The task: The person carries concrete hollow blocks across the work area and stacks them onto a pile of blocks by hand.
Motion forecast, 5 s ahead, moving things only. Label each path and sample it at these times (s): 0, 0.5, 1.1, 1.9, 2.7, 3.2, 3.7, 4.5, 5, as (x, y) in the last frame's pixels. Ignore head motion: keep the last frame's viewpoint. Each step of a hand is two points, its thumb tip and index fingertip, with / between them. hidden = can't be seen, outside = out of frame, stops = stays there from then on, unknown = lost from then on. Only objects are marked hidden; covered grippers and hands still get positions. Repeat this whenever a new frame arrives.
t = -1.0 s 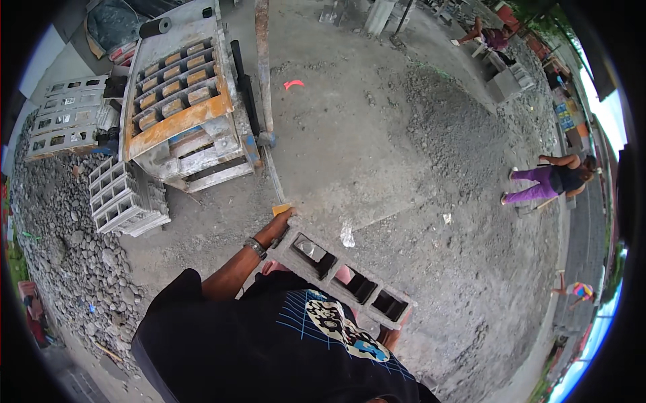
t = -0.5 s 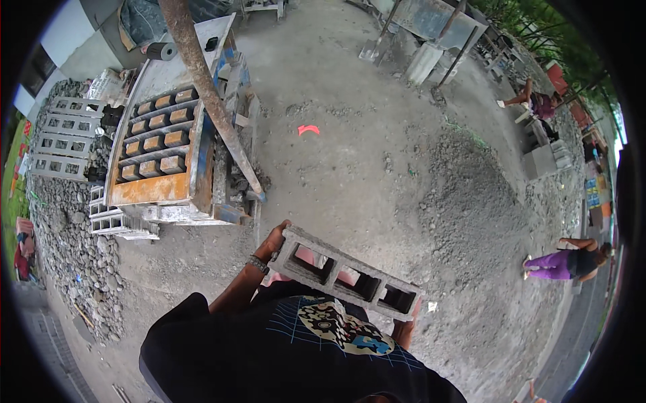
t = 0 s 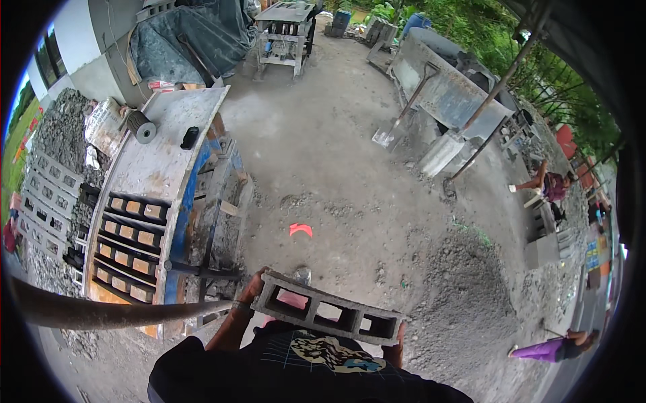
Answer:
gray three-hole concrete block: (329, 311) (337, 177) (320, 108) (323, 59) (343, 35) (352, 27) (360, 20) (370, 16) (374, 15)
left hand: (272, 276)/(274, 271) (282, 170)/(283, 162) (274, 114)/(272, 114) (289, 55)/(292, 57) (320, 32)/(322, 34) (333, 25)/(334, 25) (342, 17)/(343, 18) (355, 13)/(357, 15) (361, 13)/(362, 14)
right hand: (400, 312)/(389, 311) (400, 171)/(386, 174) (359, 92)/(352, 96) (356, 58)/(354, 59) (369, 35)/(366, 36) (374, 28)/(371, 29) (378, 21)/(376, 21) (385, 19)/(383, 19) (388, 17)/(386, 18)

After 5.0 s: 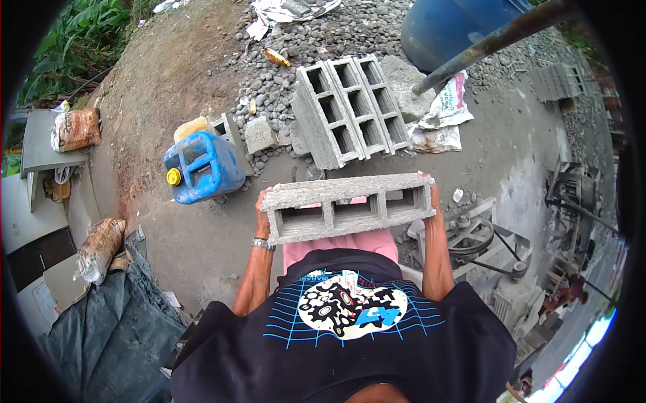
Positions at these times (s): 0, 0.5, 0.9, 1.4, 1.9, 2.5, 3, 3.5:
gray three-hole concrete block: (350, 207) (365, 132) (362, 118) (359, 117) (365, 107) (364, 98) (368, 98) (350, 68)
gray three-hole concrete block: (348, 185) (359, 112) (357, 101) (353, 101) (359, 102) stops
left hand: (267, 191)/(277, 188) (280, 135)/(290, 130) (278, 122)/(287, 119) (279, 122)/(285, 118) (279, 117)/(289, 122) (310, 115)/(300, 122) (310, 119)/(302, 124) (293, 83)/(285, 89)
right hand: (423, 174)/(415, 177) (421, 88)/(413, 92) (414, 81)/(408, 84) (409, 82)/(403, 86) (431, 85)/(417, 93) (414, 90)/(421, 93) (418, 90)/(425, 94) (414, 62)/(421, 66)

